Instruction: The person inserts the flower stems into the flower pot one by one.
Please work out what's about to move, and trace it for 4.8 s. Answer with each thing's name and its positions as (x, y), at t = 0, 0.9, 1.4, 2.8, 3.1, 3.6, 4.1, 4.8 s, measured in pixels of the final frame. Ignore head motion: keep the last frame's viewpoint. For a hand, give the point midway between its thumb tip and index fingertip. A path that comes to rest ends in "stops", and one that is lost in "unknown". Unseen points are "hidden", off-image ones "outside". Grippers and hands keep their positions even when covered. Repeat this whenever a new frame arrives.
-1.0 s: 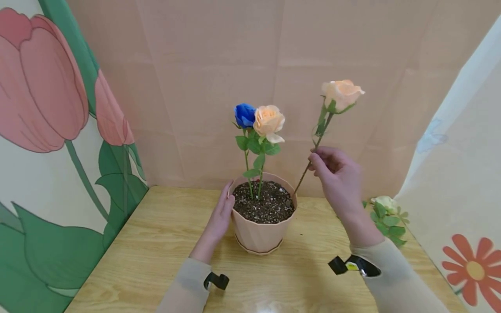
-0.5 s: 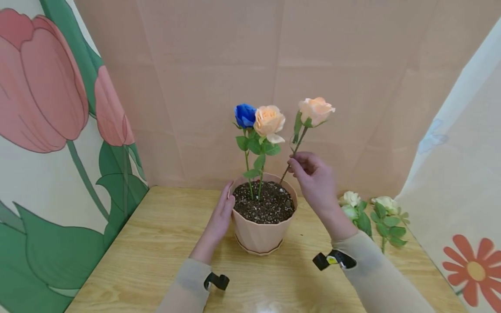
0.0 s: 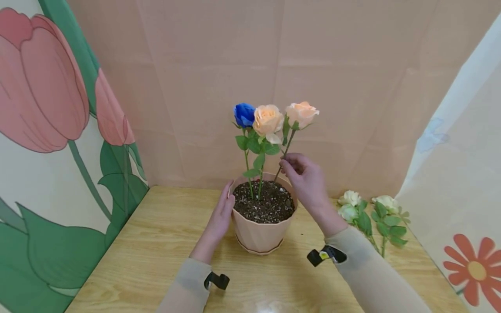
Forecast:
peach rose with dark stem: (301, 116) (285, 126) (283, 130) (288, 130) (291, 131) stops
right hand: (291, 161) (282, 170) (282, 172) (282, 172) (283, 171) (286, 172) (302, 177) (341, 189)

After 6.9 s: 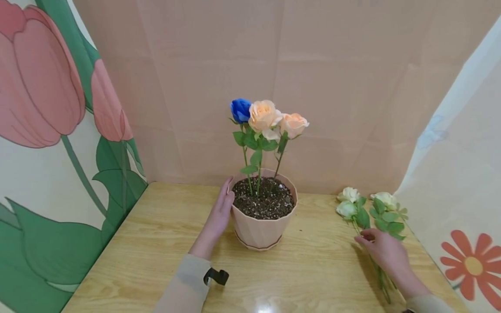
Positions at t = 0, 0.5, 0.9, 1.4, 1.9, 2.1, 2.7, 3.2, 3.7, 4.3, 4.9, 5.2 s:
light green rose: (346, 209) (346, 209) (346, 209) (348, 204) (347, 187) (345, 176) (355, 134) (351, 107) (332, 101) (308, 114) (308, 120) (310, 123)
right hand: (368, 234) (371, 236) (371, 239) (373, 233) (368, 220) (363, 212) (350, 183) (334, 158) (315, 145) (299, 154) (297, 160) (297, 161)

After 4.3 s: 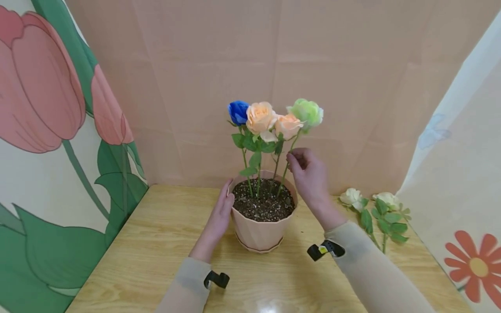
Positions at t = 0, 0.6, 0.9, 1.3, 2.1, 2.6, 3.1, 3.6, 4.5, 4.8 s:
light green rose: (306, 115) (306, 122) (309, 124) (306, 125) (304, 123) (315, 127) (313, 121) (292, 116) (287, 117) (287, 116)
right hand: (299, 155) (296, 161) (297, 163) (295, 164) (292, 164) (298, 163) (299, 158) (288, 161) stops

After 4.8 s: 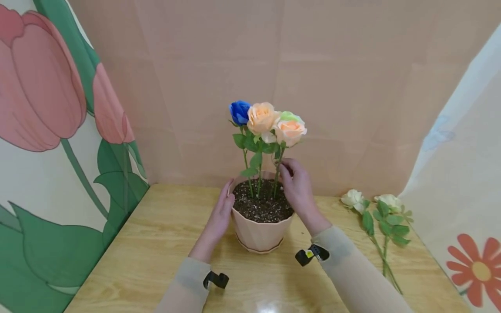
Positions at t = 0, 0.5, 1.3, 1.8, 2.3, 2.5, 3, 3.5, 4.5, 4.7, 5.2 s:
right hand: (288, 163) (296, 166) (338, 184) (371, 202) (391, 221) (395, 227) (401, 239) (400, 243) (386, 242) stops

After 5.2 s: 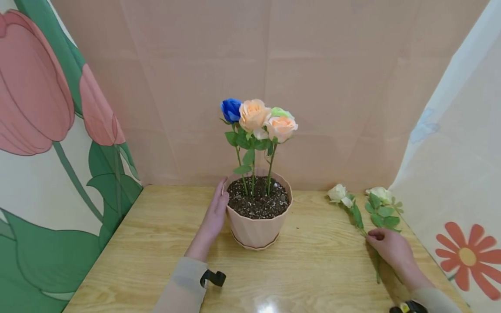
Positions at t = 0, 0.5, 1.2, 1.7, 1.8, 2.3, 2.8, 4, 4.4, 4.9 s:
cream rose with pink center: (338, 193) (352, 174) (358, 148) (357, 133) (354, 130) (350, 115) (330, 105) (277, 106) (252, 108) (244, 120)
right hand: (378, 235) (376, 223) (360, 208) (352, 202) (349, 199) (333, 190) (311, 183) (264, 168) (259, 169) (256, 176)

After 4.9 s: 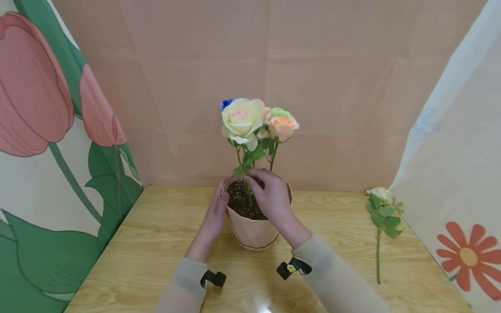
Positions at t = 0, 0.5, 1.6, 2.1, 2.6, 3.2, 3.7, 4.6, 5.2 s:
right hand: (255, 176) (253, 179) (252, 181) (253, 180) (253, 179) (254, 179) (268, 185) (325, 196) (369, 207)

